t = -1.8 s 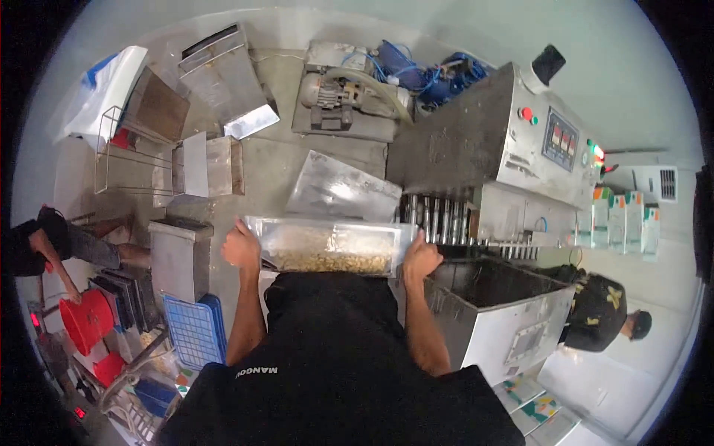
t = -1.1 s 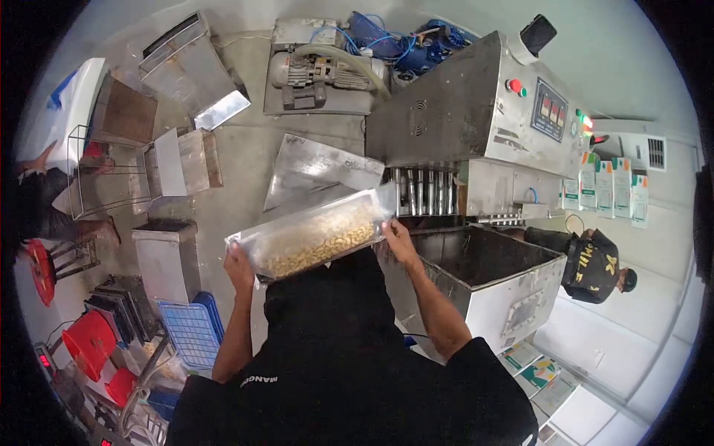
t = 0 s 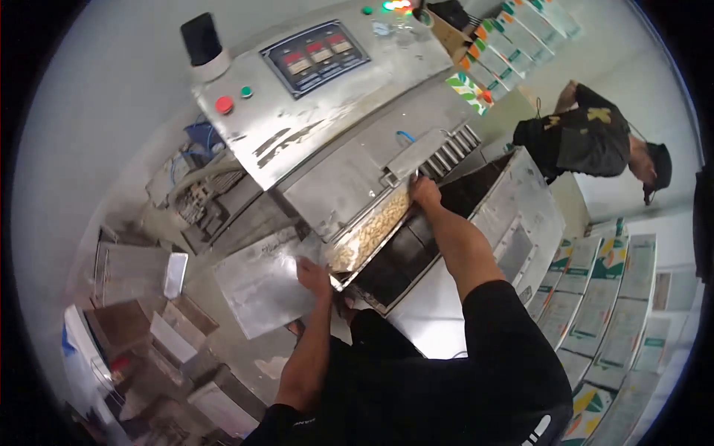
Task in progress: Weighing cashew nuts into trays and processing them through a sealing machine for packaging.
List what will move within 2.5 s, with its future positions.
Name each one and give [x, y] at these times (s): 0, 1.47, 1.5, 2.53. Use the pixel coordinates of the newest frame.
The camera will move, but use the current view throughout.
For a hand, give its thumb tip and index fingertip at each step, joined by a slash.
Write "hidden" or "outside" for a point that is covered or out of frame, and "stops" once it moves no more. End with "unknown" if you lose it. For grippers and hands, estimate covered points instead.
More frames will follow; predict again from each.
clear plastic bag of cashews: [368, 232] [396, 198] [403, 198] hidden
rectangular steel mold box: [374, 240] [413, 216] [413, 216] hidden
steel sealing machine lid with window: [485, 251] [485, 251] [485, 251] [445, 220]
left hand: [301, 257]/[309, 261] [340, 232]/[340, 238] [340, 232]/[341, 238] [372, 266]/[325, 266]
right hand: [412, 171]/[418, 183] [438, 143]/[441, 141] [441, 143]/[444, 141] [498, 257]/[520, 250]

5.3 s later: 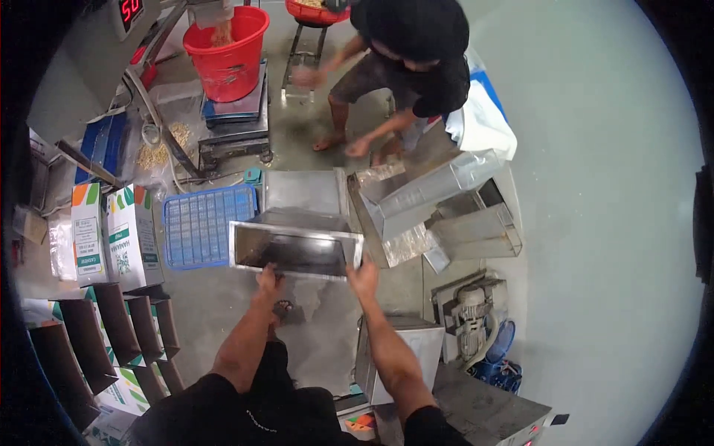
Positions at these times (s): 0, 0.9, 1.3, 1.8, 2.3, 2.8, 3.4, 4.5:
rectangular steel mold box: [296, 251] [308, 183] stops
clear plastic bag: [435, 195] [435, 195] [420, 182] [424, 187] [412, 181] [412, 176] [422, 169] [262, 97]
left hand: [267, 261]/[268, 263] [390, 187]/[387, 212] [436, 157]/[443, 167] [430, 165]/[437, 170] [399, 151]/[404, 153] [461, 183]/[450, 157] [461, 144]/[452, 142] [158, 44]/[157, 28]
right hand: [345, 264]/[356, 259] [502, 185]/[505, 184] [491, 148]/[504, 142] [489, 162]/[492, 148] [489, 165]/[496, 150] [481, 167]/[486, 155] [480, 169]/[481, 166] [423, 144]/[435, 142]

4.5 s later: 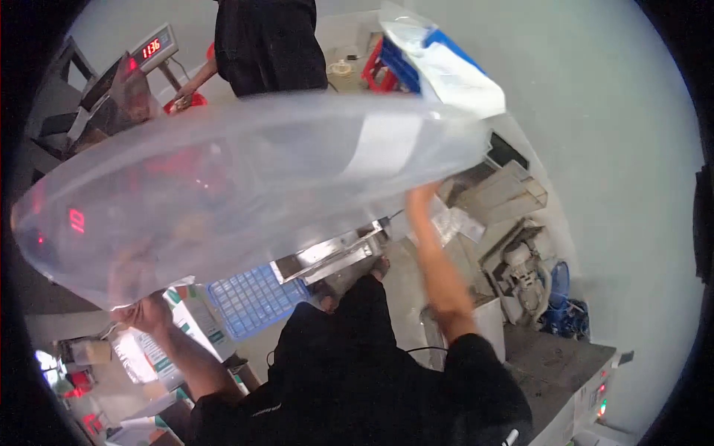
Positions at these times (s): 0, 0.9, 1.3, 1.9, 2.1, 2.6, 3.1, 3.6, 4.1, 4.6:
clear plastic bag: [257, 184] [335, 236] [325, 234] [329, 237] [328, 234] [320, 237] [326, 233] [317, 224] [323, 227] [330, 242]
left hand: [146, 264]/[135, 256] [330, 247]/[327, 238] [291, 247]/[285, 249] [308, 252]/[301, 245] [311, 264]/[295, 228] [287, 267]/[271, 248] [291, 266]/[269, 246] [268, 257]/[257, 231] [265, 234]/[264, 230] [277, 254]/[271, 240]
right hand: [419, 167]/[431, 159] [339, 263]/[337, 259] [366, 219]/[369, 214] [345, 244]/[345, 235] [366, 232]/[354, 198] [380, 219]/[384, 206] [386, 214]/[383, 204] [371, 198]/[358, 181] [351, 179]/[363, 179] [373, 190]/[381, 200]

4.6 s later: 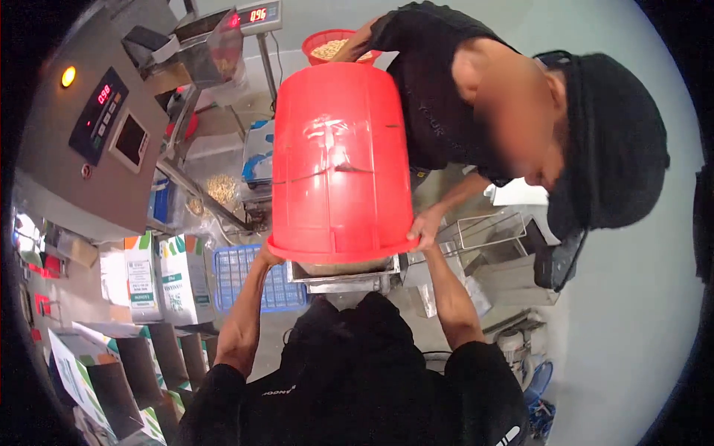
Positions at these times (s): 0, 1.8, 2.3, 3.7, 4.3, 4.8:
rectangular steel mold box: [344, 270] [420, 361] outside [438, 440] [436, 441] [431, 438]
clear plastic bag: [344, 265] [424, 368] outside [446, 439] [441, 441] [435, 437]
left hand: [291, 257]/[291, 242] [402, 324]/[398, 331] [484, 422]/[481, 424] [436, 398]/[420, 399] [439, 395]/[421, 397] [432, 402]/[419, 400]
right hand: [399, 234]/[402, 246] [440, 388]/[446, 386] outside outside outside outside

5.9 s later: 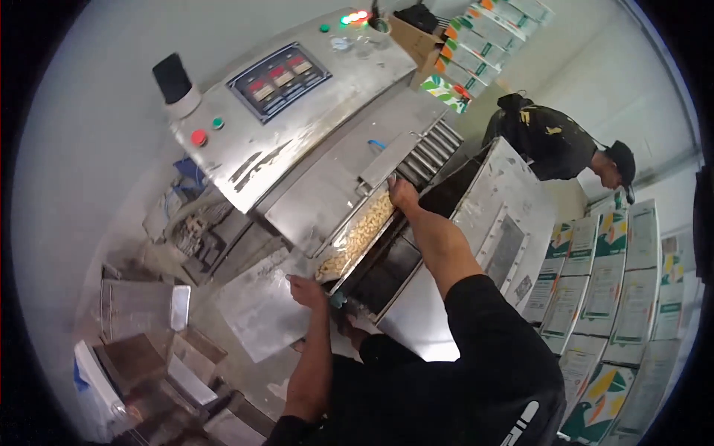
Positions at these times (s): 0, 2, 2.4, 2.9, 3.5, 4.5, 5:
rectangular steel mold box: [562, 261] [562, 261] [562, 261] [562, 261] [562, 261] [459, 297] [456, 295]
steel sealing machine lid with window: [480, 256] [473, 272] [474, 262] [475, 232] [434, 185] [439, 190] [409, 229]
rectangular steel mold box: [360, 242] [400, 229] [400, 229] hidden hidden hidden hidden
clear plastic bag: [355, 234] [385, 211] [385, 211] hidden hidden hidden hidden
left hand: [293, 274]/[305, 276] [367, 310]/[347, 298] [388, 301]/[365, 293] [452, 285]/[444, 258] [411, 234]/[400, 197] [424, 260]/[408, 223] [426, 346]/[416, 335]
right hand: [396, 180]/[402, 192] [495, 206]/[502, 196] [507, 287]/[527, 280] [483, 271]/[505, 254] [607, 403]/[615, 395] [447, 315]/[449, 315] [463, 305]/[467, 305]

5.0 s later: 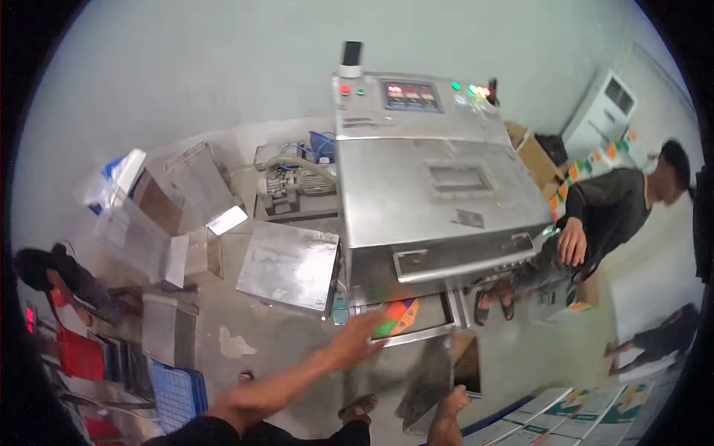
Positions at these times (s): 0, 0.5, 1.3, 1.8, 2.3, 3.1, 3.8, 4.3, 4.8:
rectangular steel mold box: [452, 377] [261, 370] [144, 326] [132, 329] stops
clear plastic bag: [131, 234] [131, 234] [131, 234] [131, 234] [130, 218] [121, 223] [121, 218] [73, 204] [54, 271]
left hand: [385, 342]/[385, 320] [205, 374]/[220, 386] [151, 353]/[155, 362] [141, 294]/[139, 301] [131, 241]/[135, 241] [114, 242]/[115, 255] [115, 223]/[114, 228] [117, 265]/[118, 267] [60, 331]/[61, 332]
right hand: [451, 390]/[454, 393] [291, 385]/[300, 389] [154, 291]/[156, 288] [134, 200]/[136, 201] [134, 178]/[136, 186] [138, 204]/[132, 198] [131, 214]/[128, 216] [65, 171]/[65, 169] [80, 165]/[80, 164]

